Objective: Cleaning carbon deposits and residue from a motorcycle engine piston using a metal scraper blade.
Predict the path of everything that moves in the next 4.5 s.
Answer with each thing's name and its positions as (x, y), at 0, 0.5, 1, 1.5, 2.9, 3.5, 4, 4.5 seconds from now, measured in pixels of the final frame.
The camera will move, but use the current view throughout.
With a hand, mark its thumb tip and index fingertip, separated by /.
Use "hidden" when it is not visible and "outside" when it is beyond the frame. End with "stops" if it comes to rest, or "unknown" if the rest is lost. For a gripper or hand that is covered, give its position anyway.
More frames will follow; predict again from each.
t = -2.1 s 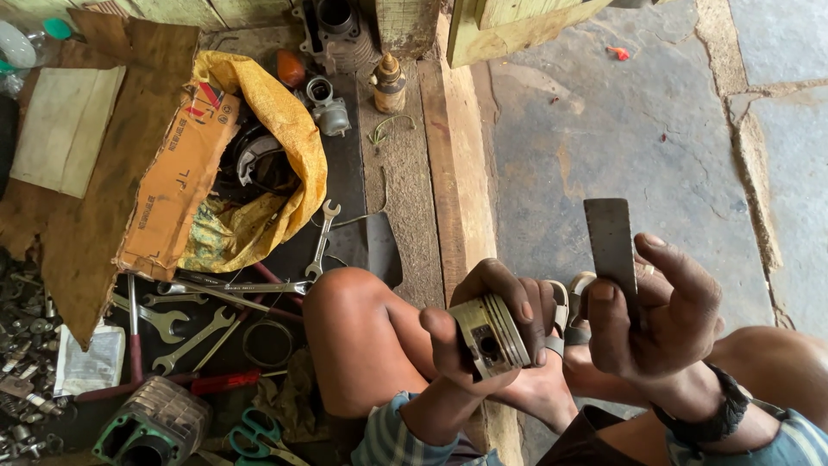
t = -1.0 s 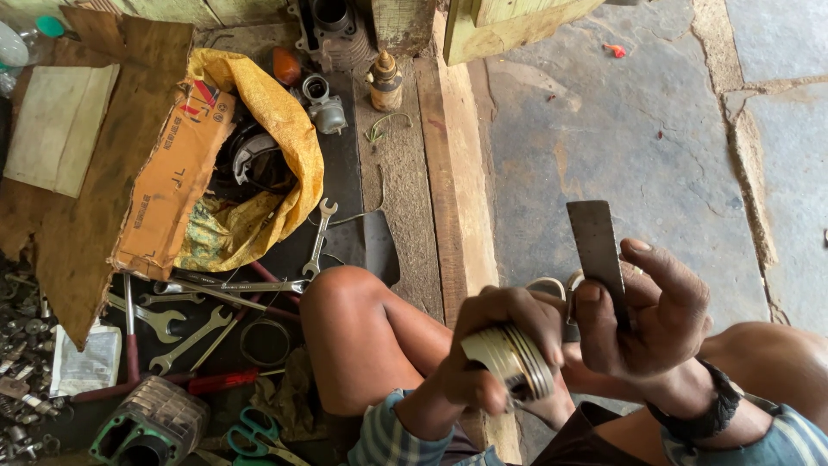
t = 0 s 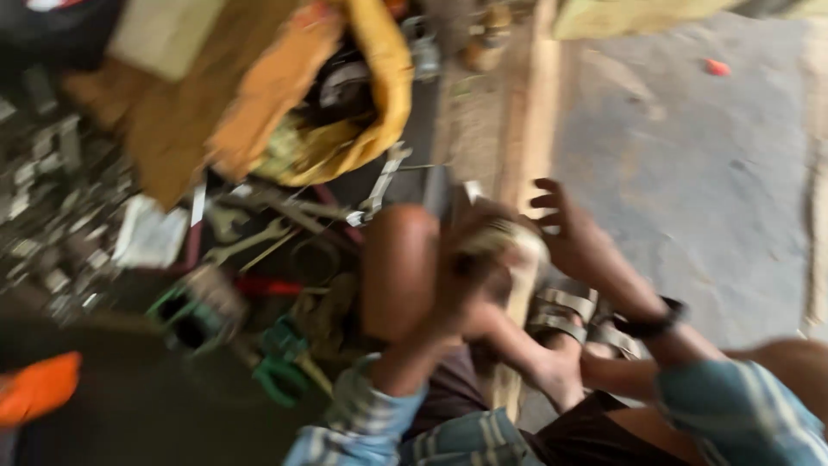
metal engine piston: (498, 246) (310, 352) (307, 322) (504, 238) hidden hidden (617, 256) (660, 236)
dirty olive-grey rag: (326, 311) (326, 311) (339, 309) (591, 232) (827, 231) (766, 201) (695, 184) (695, 216)
left hand: (543, 288)/(530, 261) (332, 348)/(320, 341) (326, 327)/(314, 315) (523, 283)/(526, 219) unknown
right hand: (528, 225)/(536, 185) (537, 240)/(549, 205) (550, 233)/(565, 199) (651, 220)/(576, 166) (708, 263)/(751, 190) (712, 219)/(699, 176) (762, 190)/(699, 180) (700, 216)/(690, 191)

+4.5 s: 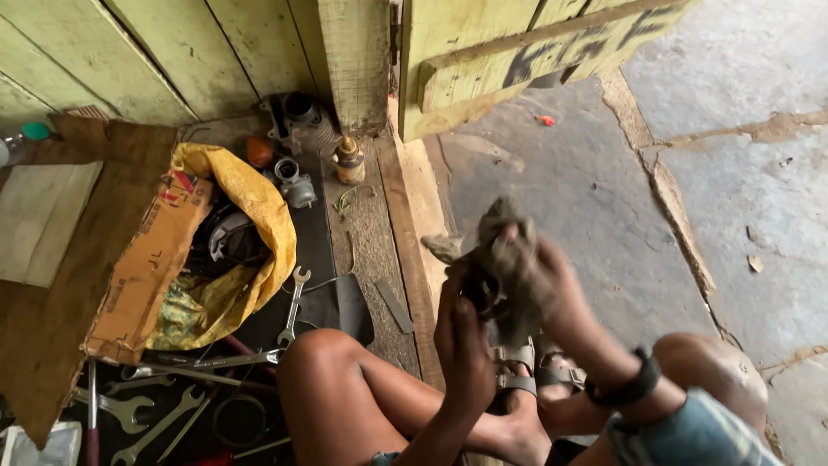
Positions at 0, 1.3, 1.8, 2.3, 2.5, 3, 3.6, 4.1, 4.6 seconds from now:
metal engine piston: (479, 287) (450, 287) (453, 307) (458, 316) (455, 325) (460, 330) (457, 328) (453, 321) (447, 319)
dirty olive-grey rag: (505, 259) (522, 268) (487, 280) (515, 270) (487, 301) (487, 301) (485, 309) stops
left hand: (462, 301)/(470, 263) (464, 292)/(413, 251) (476, 310)/(407, 264) (482, 332)/(390, 280) (473, 332)/(362, 282) (474, 340)/(394, 296) (466, 330)/(382, 294) (466, 335)/(370, 296) (461, 337)/(372, 291)
right hand: (515, 256)/(505, 236) (546, 256)/(550, 242) (489, 288)/(474, 262) (538, 242)/(508, 255) (492, 285)/(469, 279) (497, 289)/(473, 283) (495, 290)/(461, 298) (498, 290)/(470, 286) (499, 301)/(474, 289)

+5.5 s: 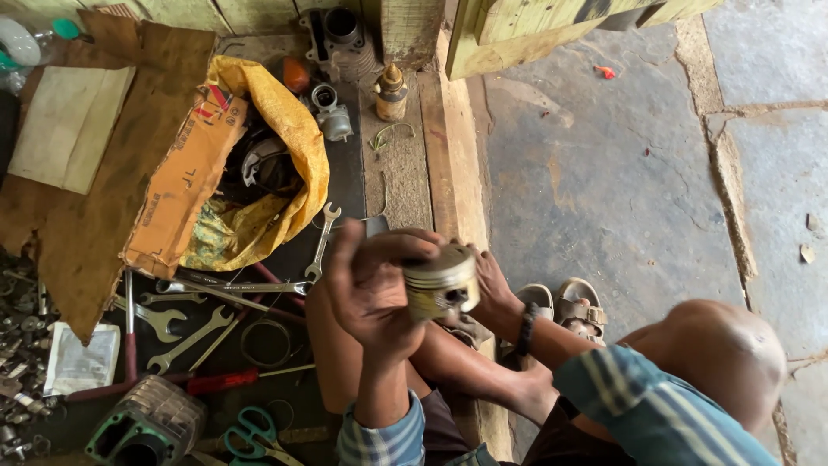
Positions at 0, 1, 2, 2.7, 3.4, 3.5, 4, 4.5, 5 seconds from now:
metal engine piston: (441, 282) (442, 311) (511, 268) (474, 264) (446, 261) (443, 263) (449, 255) (448, 254) (458, 257)
flat metal scraper blade: hidden (428, 186) (568, 209) (540, 230) (495, 253) (492, 252) (474, 235) (469, 235) (470, 229)
left hand: (434, 304)/(335, 224) (435, 334)/(387, 252) (525, 284)/(473, 257) (476, 295)/(458, 228) (387, 268)/(438, 227) (393, 269)/(436, 230) (428, 228)/(432, 226) (434, 230)/(443, 226) (446, 230)/(449, 221)
right hand: (438, 303)/(441, 273) (455, 225)/(459, 186) (550, 250)/(530, 232) (539, 264)/(540, 226) (507, 288)/(504, 248) (505, 287)/(498, 247) (496, 277)/(480, 238) (484, 269)/(471, 231) (488, 269)/(478, 232)

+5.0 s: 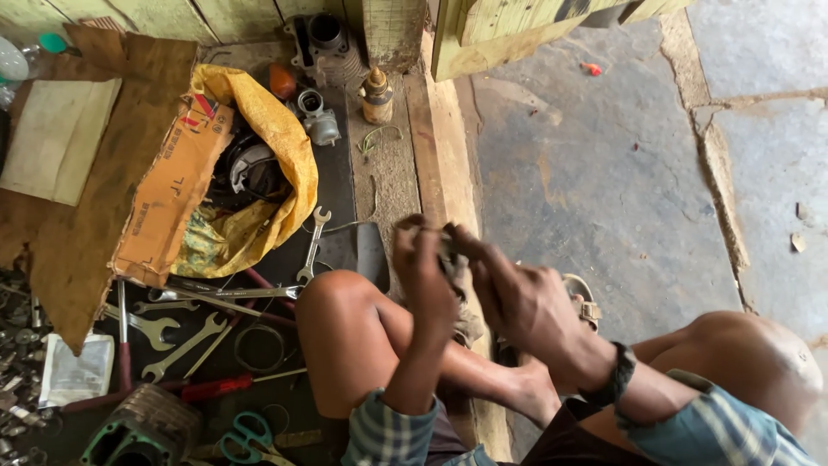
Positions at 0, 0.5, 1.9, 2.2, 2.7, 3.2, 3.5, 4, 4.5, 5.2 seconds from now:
metal engine piston: (446, 256) (434, 252) (434, 253) (434, 250) (465, 262) (426, 247) (458, 260) (449, 261) (445, 257) (429, 252)
left hand: (433, 230)/(436, 221) (414, 225)/(419, 222) (420, 229)/(423, 221) (422, 227)/(423, 218) (441, 230)/(443, 222) (414, 228)/(429, 226) (432, 243)/(444, 235) (419, 240)/(437, 243) (423, 240)/(444, 239) (427, 243)/(432, 233)

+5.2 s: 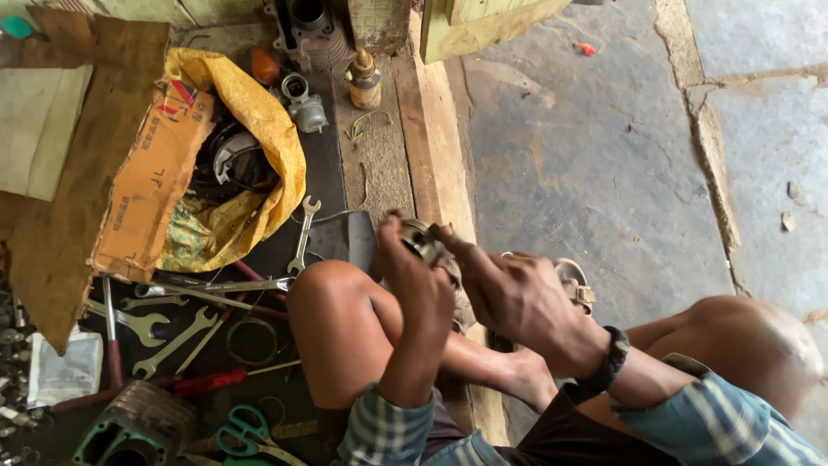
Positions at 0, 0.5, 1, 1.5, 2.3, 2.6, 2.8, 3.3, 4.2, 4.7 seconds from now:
metal engine piston: (418, 242) (453, 250) (492, 340) (511, 370) (492, 370) (495, 370) (490, 390) (491, 392) (460, 342) (455, 365)
flat metal scraper blade: (435, 233) (446, 214) (567, 190) (557, 191) (542, 195) (543, 196) (540, 197) (539, 198) (499, 338) (520, 355)
left hand: (416, 232)/(421, 222) (412, 226)/(429, 212) (478, 307)/(497, 276) (492, 335)/(514, 305) (499, 368)/(495, 312) (511, 384)/(493, 311) (494, 425)/(476, 328) (476, 439)/(475, 332) (448, 367)/(427, 291) (438, 398)/(402, 322)
right hand: (468, 262)/(455, 227) (470, 247)/(455, 213) (576, 201)/(590, 152) (565, 208)/(583, 161) (551, 213)/(567, 169) (549, 215)/(567, 169) (550, 216)/(569, 169) (547, 218)/(566, 171) (525, 325)/(522, 317) (536, 341)/(545, 336)

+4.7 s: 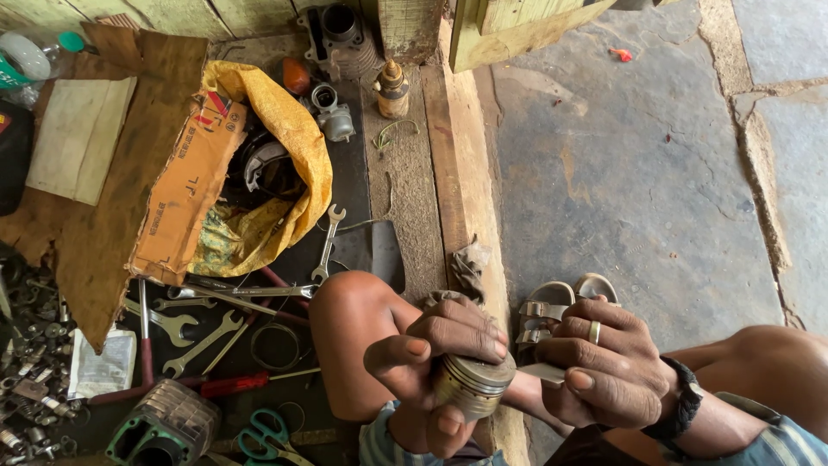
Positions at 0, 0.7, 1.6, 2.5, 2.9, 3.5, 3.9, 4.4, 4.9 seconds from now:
metal engine piston: (474, 381) (482, 365) (491, 348) (471, 300) (440, 290) (453, 289) (428, 280) (457, 284) (427, 276)
flat metal scraper blade: (542, 374) (517, 373) hidden (473, 271) (468, 286) (462, 272) (457, 273) (463, 261) (454, 266)
left hand: (456, 413)/(422, 336) (465, 392)/(439, 317) (479, 358)/(452, 287) (461, 276)/(447, 258) (416, 266)/(402, 233) (416, 260)/(416, 228) (390, 253)/(398, 229) (415, 261)/(421, 244) (398, 256)/(415, 248)
right hand: (560, 360)/(567, 356) (506, 387)/(543, 363) (542, 343)/(537, 340) (507, 312)/(495, 289) (503, 319)/(488, 290) (500, 310)/(483, 280) (500, 314)/(488, 285) (495, 304)/(477, 272) (487, 310)/(495, 297)

